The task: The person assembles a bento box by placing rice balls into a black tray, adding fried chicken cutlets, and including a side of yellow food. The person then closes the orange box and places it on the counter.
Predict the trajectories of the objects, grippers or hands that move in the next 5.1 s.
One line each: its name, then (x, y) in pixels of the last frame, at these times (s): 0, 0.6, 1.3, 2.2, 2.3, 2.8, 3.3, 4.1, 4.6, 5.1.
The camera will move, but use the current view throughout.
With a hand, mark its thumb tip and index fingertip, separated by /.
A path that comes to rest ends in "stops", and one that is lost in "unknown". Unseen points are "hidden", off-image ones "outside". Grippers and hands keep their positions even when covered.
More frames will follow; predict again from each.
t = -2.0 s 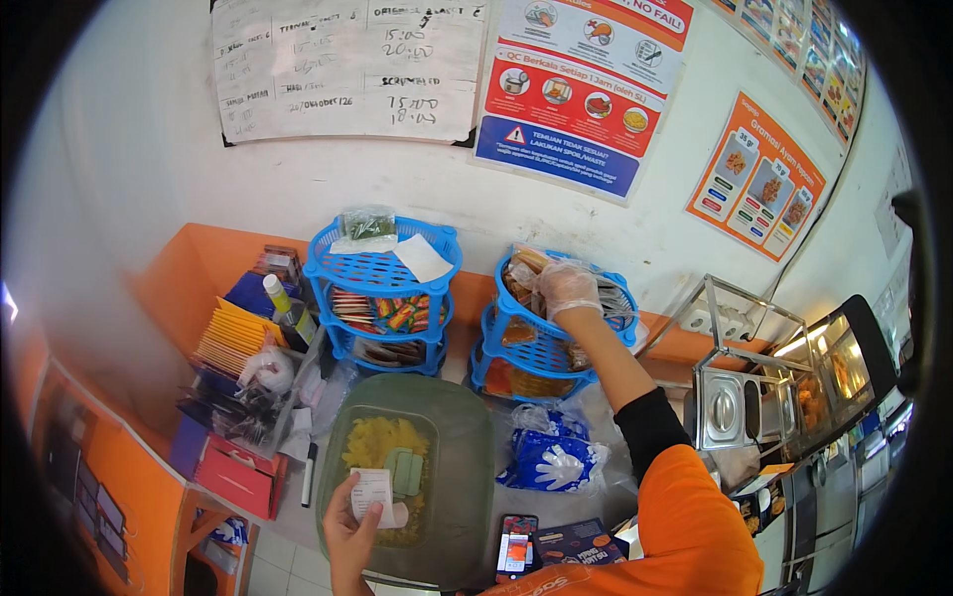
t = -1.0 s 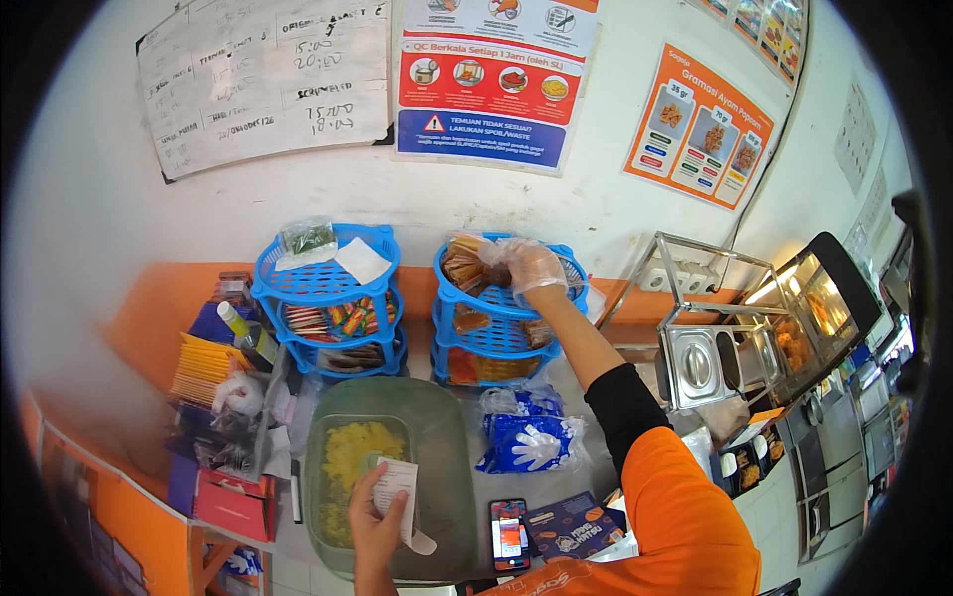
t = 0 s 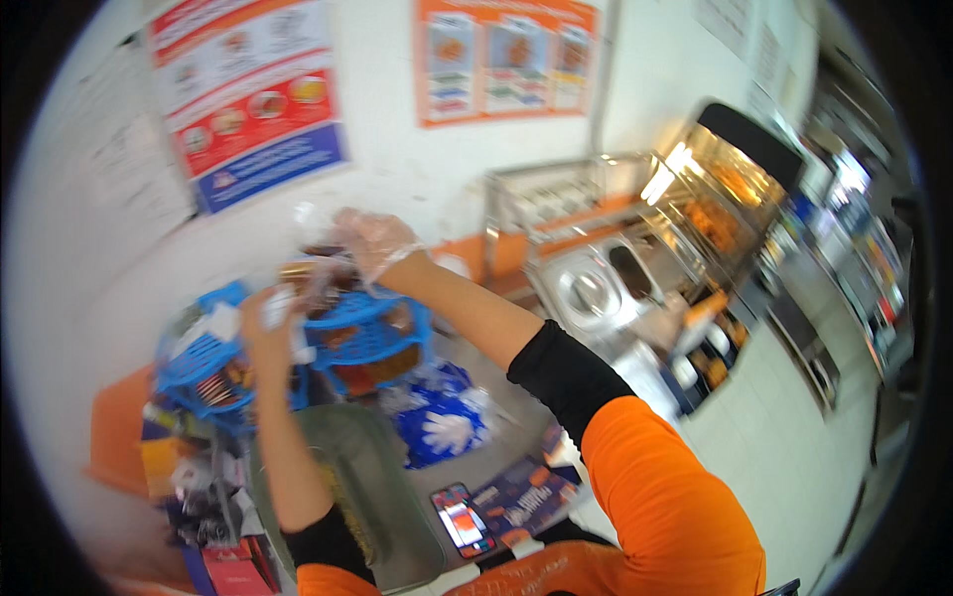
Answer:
white paper receipt: (280, 308) (458, 479) (591, 461) (590, 498) (557, 511) (424, 571) (366, 575) hidden hidden hidden
clear packet of brown sauce: (331, 246) (688, 372) (692, 393) stops
clear packet of brown sauce: (331, 246) (684, 375) (714, 323) hidden hidden hidden hidden hidden hidden hidden
red and orange sauce sachet: hidden hidden hidden hidden hidden hidden hidden (288, 475) (421, 455) (650, 430)
red and orange sauce sachet: hidden hidden hidden hidden hidden hidden hidden (312, 475) (437, 455) (641, 435)
green seaweed packet: hidden hidden hidden hidden hidden hidden hidden hidden (167, 304) (340, 360)
green seaweed packet: hidden hidden hidden hidden hidden hidden hidden hidden (167, 304) (341, 361)
left hand: (294, 303)/(274, 292) (466, 487)/(447, 473) (601, 461)/(580, 453) (600, 493)/(589, 483) (568, 513)/(559, 504) (428, 583)/(432, 572) (363, 585)/(372, 576) (199, 324)/(186, 308) (156, 317)/(151, 312) unknown
right hand: (346, 239)/(340, 237) (703, 377)/(692, 376) (725, 334)/(728, 336) (606, 409)/(605, 403) (527, 438)/(521, 436) (248, 369)/(240, 358) (238, 356)/(236, 342) (321, 473)/(316, 461) (439, 462)/(436, 453) (646, 434)/(642, 431)

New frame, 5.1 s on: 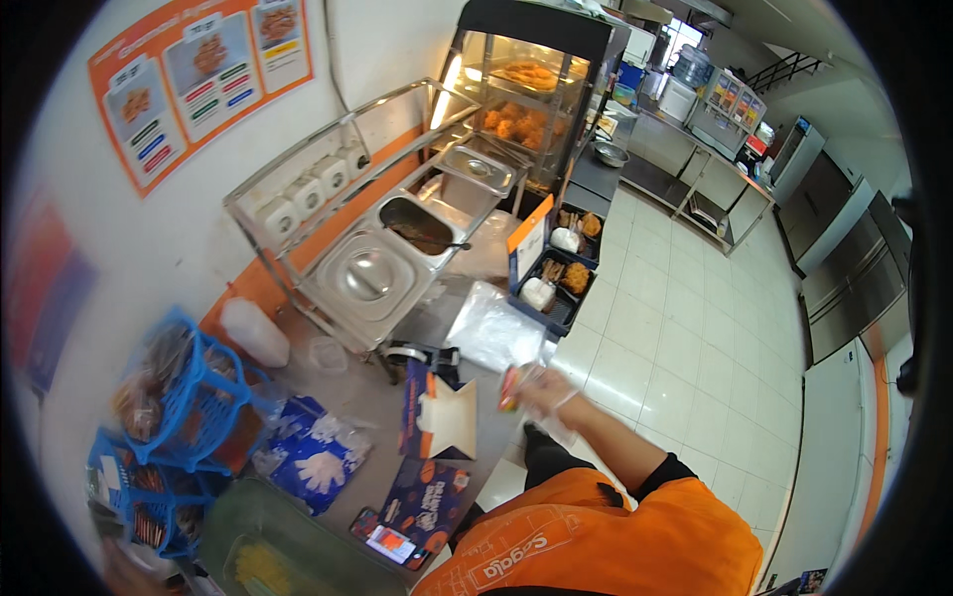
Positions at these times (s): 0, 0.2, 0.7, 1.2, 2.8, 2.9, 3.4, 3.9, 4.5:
white paper receipt: hidden (297, 541) (531, 373) (555, 345) (540, 367) (541, 368) (570, 310) (559, 441) (423, 591)
green mesh food cover: (283, 551) (283, 551) (283, 551) (283, 551) (283, 551) (283, 551) (283, 551) (283, 551) (291, 577)
red and orange sauce sachet: (511, 389) (602, 290) (583, 230) (563, 223) (566, 215) stops
red and orange sauce sachet: (511, 389) (602, 291) (582, 231) hidden (549, 266) stops
green seaweed packet: (188, 465) (278, 440) (539, 334) (565, 319) (531, 296) (531, 298) (538, 291) stops
green seaweed packet: (188, 464) (275, 443) (531, 345) (561, 326) (546, 351) (547, 351) (573, 251) (568, 235) hidden
right hand: (514, 388)/(510, 384) (601, 289)/(603, 293) (583, 259)/(582, 256) (565, 226)/(564, 226) (542, 313)/(525, 302) (544, 315)/(526, 302) (587, 265)/(571, 256) (592, 236)/(570, 225) (480, 442)/(453, 437)

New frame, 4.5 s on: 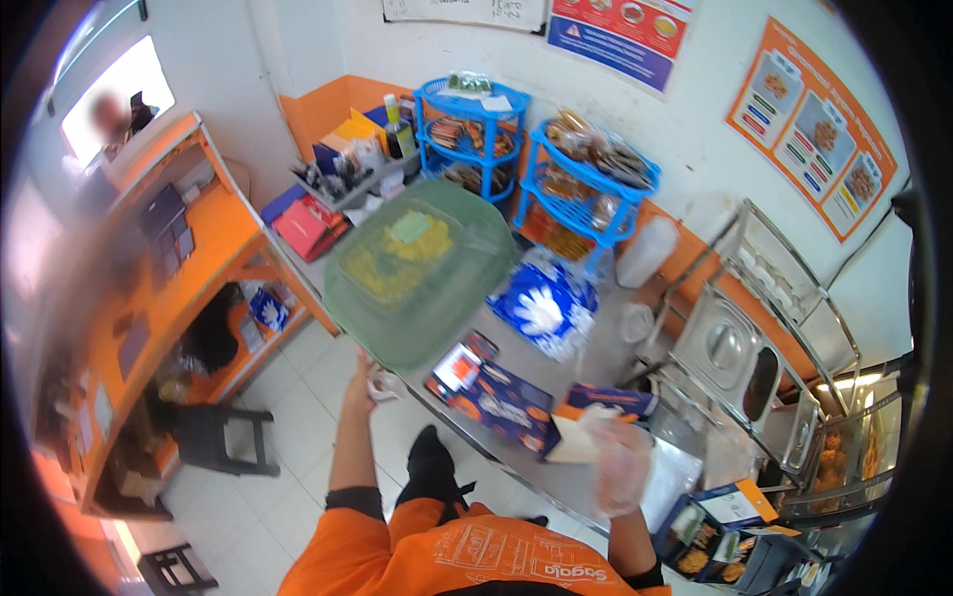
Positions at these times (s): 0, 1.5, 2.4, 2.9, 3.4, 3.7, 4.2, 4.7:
white paper receipt: (383, 387) (334, 322) (380, 347) (370, 351) (390, 342) (428, 381) (400, 387) (383, 368)
green mesh food cover: (415, 265) (338, 186) stops
black serving spoon: hidden (440, 256) (400, 294) (443, 262) (676, 526) (656, 547) (666, 557) (538, 318)
scoop of scrambled egg: hidden hidden (385, 283) (437, 246) (698, 521) (661, 542) (669, 544) (669, 544)
left hand: (358, 347)/(379, 360) (325, 286)/(345, 296) (387, 318)/(381, 318) (375, 323)/(373, 320) (388, 301)/(388, 305) (435, 338)/(429, 344) (407, 343)/(403, 348) (382, 337)/(382, 336)
right hand: (599, 456)/(601, 432) (438, 276)/(444, 275) (409, 291)/(405, 300) (460, 270)/(444, 279) (670, 541)/(666, 534) (637, 567)/(645, 565) (651, 574)/(656, 573) (551, 365)/(550, 343)

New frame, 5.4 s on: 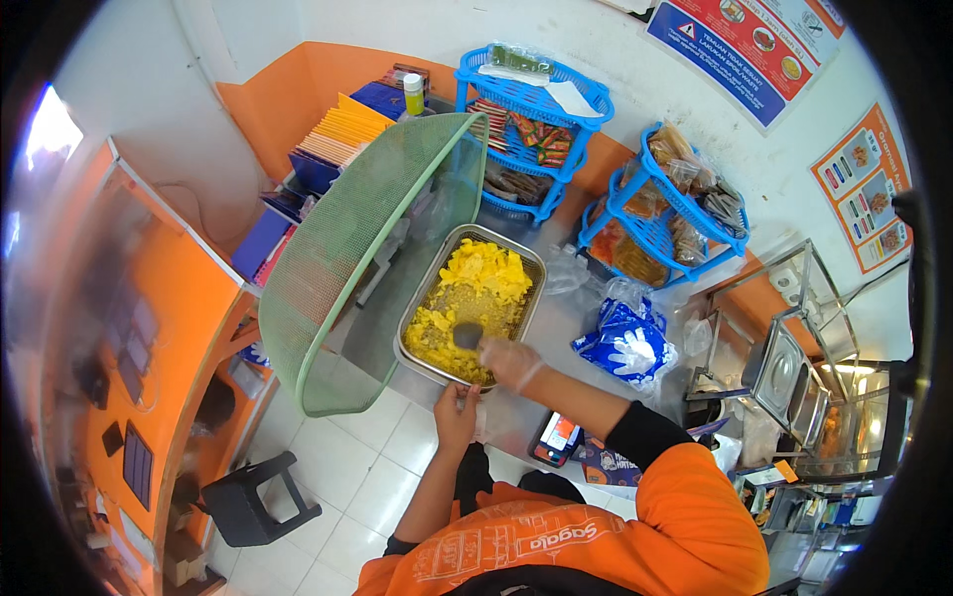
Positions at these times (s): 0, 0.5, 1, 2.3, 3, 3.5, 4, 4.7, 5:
green mesh food cover: (362, 256) (362, 256) (362, 256) (362, 256) (362, 256) (362, 256) (374, 252) (471, 301) (491, 304)
black serving spoon: (468, 337) (470, 343) (467, 363) (748, 507) (741, 516) (742, 516) (468, 338) hidden hidden
scoop of scrambled egg: hidden hidden (476, 374) (751, 503) (751, 518) stops
left hand: (477, 385)/(470, 394) (476, 385)/(470, 392) (485, 388)/(471, 390) (513, 420)/(502, 408) (597, 473)/(575, 464) (481, 489)/(458, 471) (307, 380)/(251, 341) (472, 439)/(479, 421) (555, 432)/(551, 415)
right hand: (489, 361)/(481, 352) (491, 345)/(492, 347) (495, 379)/(489, 377) (743, 524)/(738, 526) (728, 536)/(739, 527) (723, 535)/(727, 528) (502, 350)/(494, 337) (536, 333)/(520, 330) (554, 377)/(553, 372)

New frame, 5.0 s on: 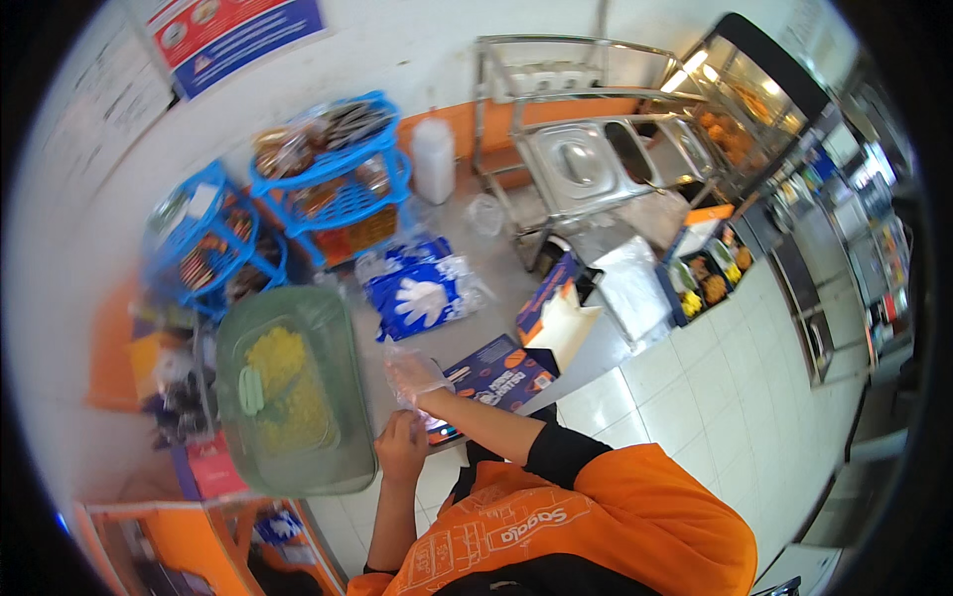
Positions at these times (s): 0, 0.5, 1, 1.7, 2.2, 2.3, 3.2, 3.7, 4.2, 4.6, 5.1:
white paper receipt: hidden (338, 354) (433, 313) (584, 246) (591, 226) stops
orange bento box with black tray: (697, 276) (697, 276) (697, 276) (673, 289) (670, 268) (669, 269) (676, 276) (660, 294) stops
left hand: (423, 419)/(402, 412) (324, 321)/(319, 323) (289, 316)/(280, 317) (634, 270)/(607, 244) (638, 240)/(619, 217) (636, 236)/(619, 214) (633, 270)/(636, 249) (648, 339)/(650, 316) (645, 339)/(640, 314) (641, 347)/(641, 315) (662, 337)/(645, 314)
right hand: (393, 377)/(391, 372) (538, 408)/(521, 397) (707, 326)/(697, 322) (711, 293)/(711, 297) (681, 236)/(701, 214) (681, 227)/(696, 207) (708, 257)/(701, 237) (694, 312)/(692, 298) (705, 304)/(697, 294) (700, 303)/(697, 294) (692, 308)/(691, 302)

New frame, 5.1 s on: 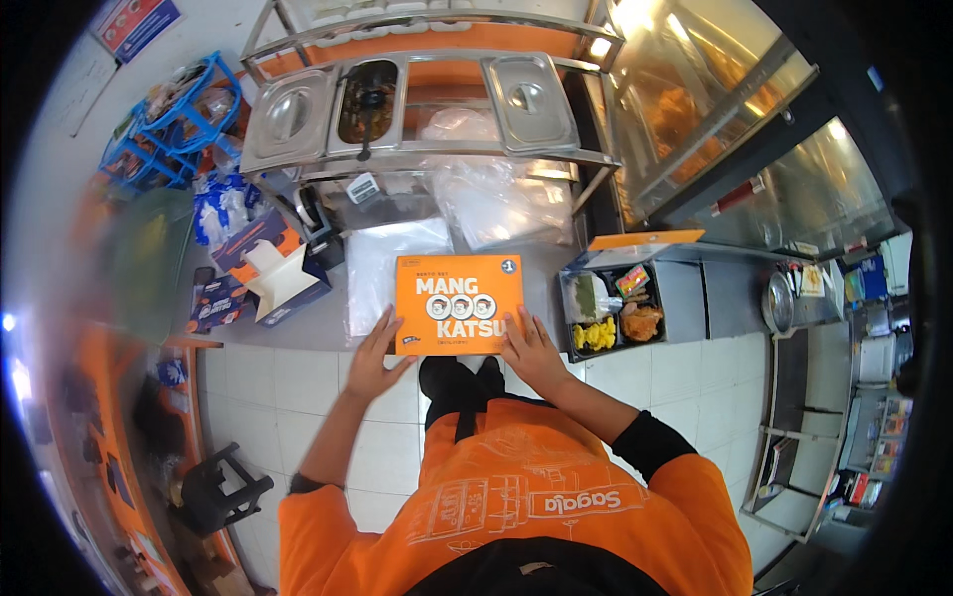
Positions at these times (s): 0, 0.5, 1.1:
orange bento box with black tray: (460, 305) (463, 313) (454, 324)
left hand: (416, 357)/(400, 318) (420, 344)/(408, 358) (416, 364)/(412, 369)

